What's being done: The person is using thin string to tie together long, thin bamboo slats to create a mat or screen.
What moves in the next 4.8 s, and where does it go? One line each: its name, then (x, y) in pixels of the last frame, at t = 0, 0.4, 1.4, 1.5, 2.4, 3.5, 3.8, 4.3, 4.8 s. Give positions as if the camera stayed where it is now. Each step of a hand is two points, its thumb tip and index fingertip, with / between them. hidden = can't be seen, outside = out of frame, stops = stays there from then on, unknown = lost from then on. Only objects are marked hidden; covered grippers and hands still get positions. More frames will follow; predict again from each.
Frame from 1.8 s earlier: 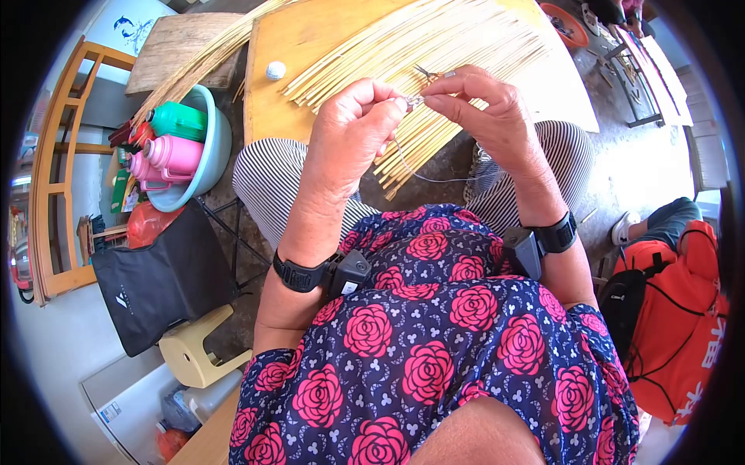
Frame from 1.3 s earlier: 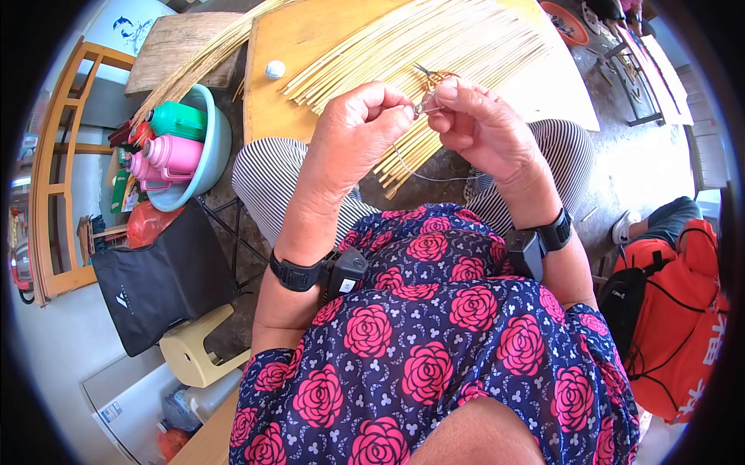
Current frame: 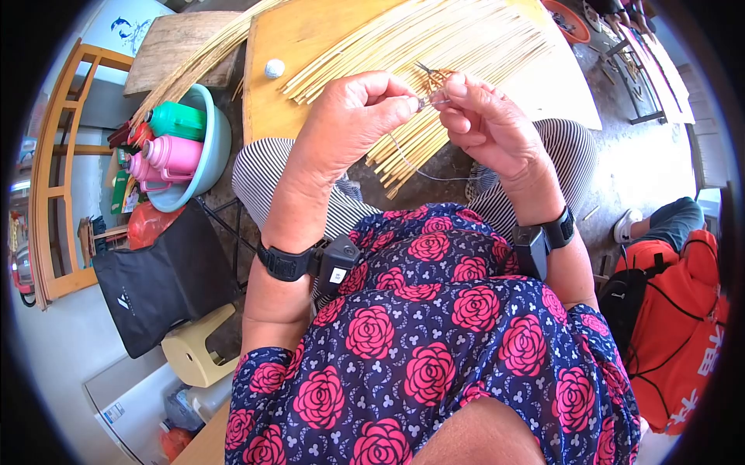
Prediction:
thin pale string: (398, 148) (401, 146) (407, 137) (408, 137) (409, 139) (411, 141) (412, 140) (404, 138) (381, 142)
left hand: (416, 105)/(417, 109) (418, 102)/(419, 104) (419, 83)/(421, 88) (422, 83)/(426, 87) (420, 84)/(431, 89) (429, 87)/(429, 90) (420, 80)/(422, 90) (410, 72)/(417, 87) (401, 86)/(400, 86)
right hand: (452, 84)/(444, 90) (457, 93)/(450, 92) (463, 78)/(454, 71) stops

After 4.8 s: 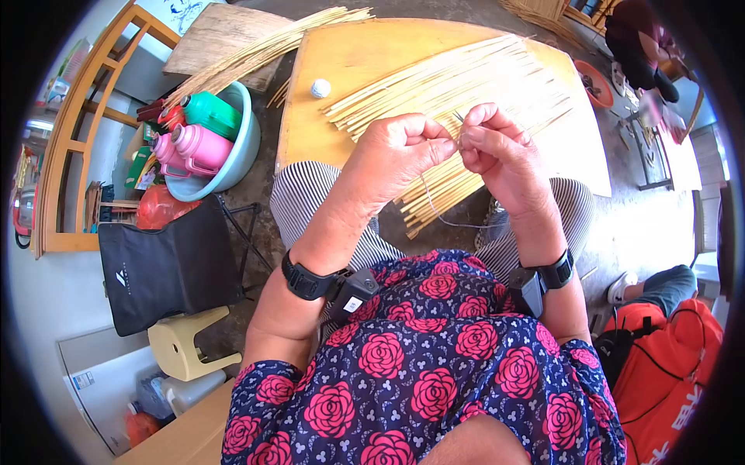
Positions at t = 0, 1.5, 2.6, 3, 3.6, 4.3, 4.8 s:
thin pale string: (426, 189) (371, 133) stops
left hand: (454, 144)/(451, 143) (365, 86)/(362, 88) (376, 96)/(378, 93) (374, 99)/(376, 98) (374, 101)/(375, 97) (362, 106)/(360, 102) (354, 112)/(353, 108)
right hand: (475, 125)/(471, 120) (392, 94)/(394, 94) (400, 86)/(403, 86) (389, 87)/(394, 89) (392, 84)/(395, 87) stops

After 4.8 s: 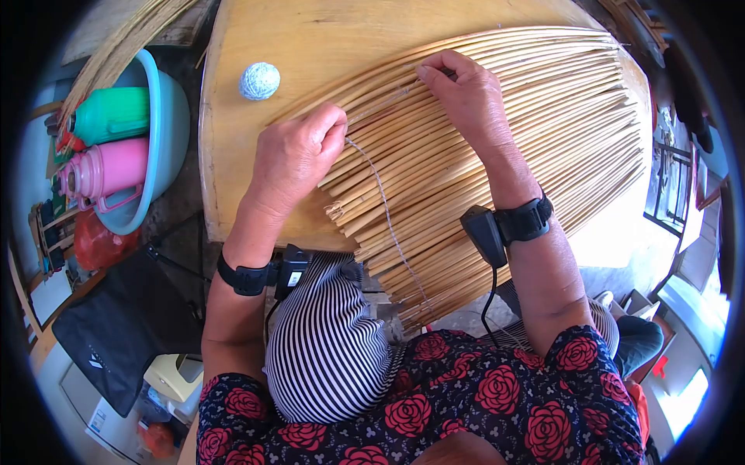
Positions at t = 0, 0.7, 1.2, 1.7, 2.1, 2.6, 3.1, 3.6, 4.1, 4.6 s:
thin pale string: (378, 179) (375, 180) (373, 177) (373, 181) (378, 185) (393, 176) (398, 178) (399, 175) (402, 177) (407, 214)
left hand: (336, 128)/(335, 123) (335, 134)/(333, 128) (336, 133)/(331, 130) (326, 131)/(326, 126) (331, 132)/(339, 127) (374, 86)/(387, 94) (376, 70)/(387, 74) (382, 68)/(394, 72) (386, 74)/(395, 76) (299, 105)/(298, 94)
right hand: (423, 71)/(427, 71) (438, 66)/(441, 60) (397, 90)/(405, 89) (414, 86)/(419, 87) (415, 87)/(420, 85) (416, 95)/(420, 91) (421, 98)/(422, 90) (414, 104)/(415, 98) (418, 103)/(417, 95) (527, 177)/(533, 171)

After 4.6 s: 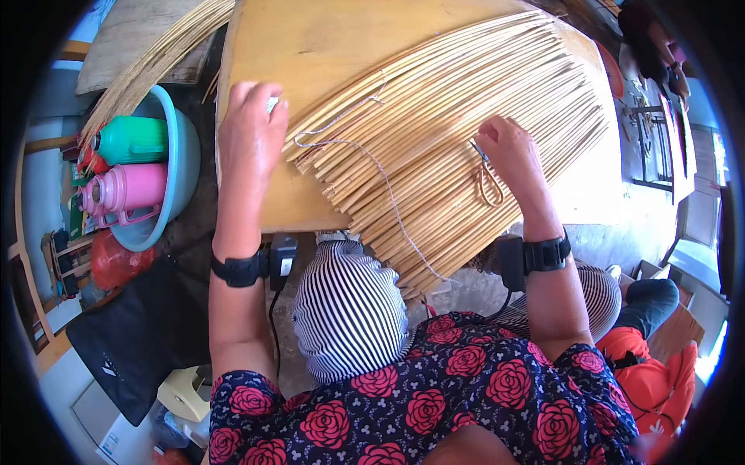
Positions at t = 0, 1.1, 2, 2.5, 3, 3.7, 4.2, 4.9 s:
small copper-handled scissors: (487, 174) (492, 168) (494, 149) (473, 143) (471, 140) (461, 139) (458, 133) (399, 110)
left hand: (294, 103)/(293, 97) (370, 95)/(370, 90) (370, 87)/(364, 89) (375, 87)/(366, 89) (378, 88)/(367, 89) (371, 85)/(367, 90) (372, 86)/(369, 89) (376, 89)/(370, 91)
right hand: (480, 137)/(486, 133) (495, 176)/(497, 174) (490, 161)/(489, 161) (473, 160)/(473, 154) (473, 155)/(475, 152) (461, 152)/(464, 141) (460, 152)/(465, 139) (392, 124)/(411, 108)

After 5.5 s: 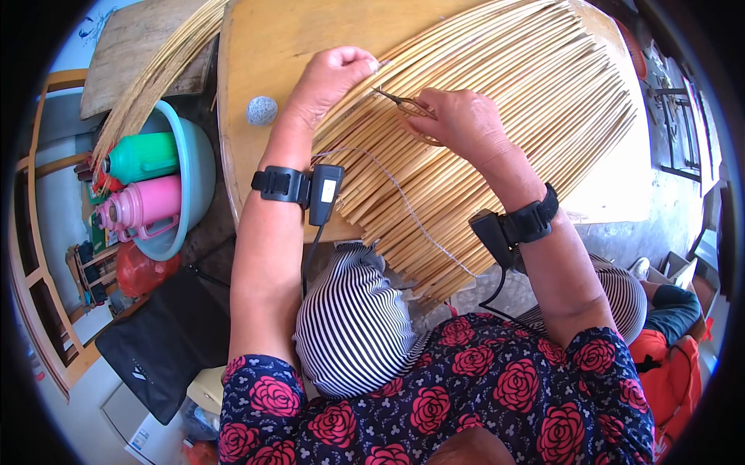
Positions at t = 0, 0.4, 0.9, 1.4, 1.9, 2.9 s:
thin pale string: (393, 181) (393, 181) (406, 190) (401, 200) (461, 304) (579, 406)
small copper-handled scissors: (410, 108) (527, 139) (594, 170) (609, 207) stops
left hand: (375, 62)/(375, 66) (261, 162)/(261, 159) (329, 151)/(326, 147) (335, 118)/(334, 98) (494, 267)/(492, 207) outside
right hand: (409, 124)/(428, 110) (584, 116)/(575, 117) (589, 168)/(589, 164) (432, 283)/(402, 255) (557, 341)/(561, 232) outside

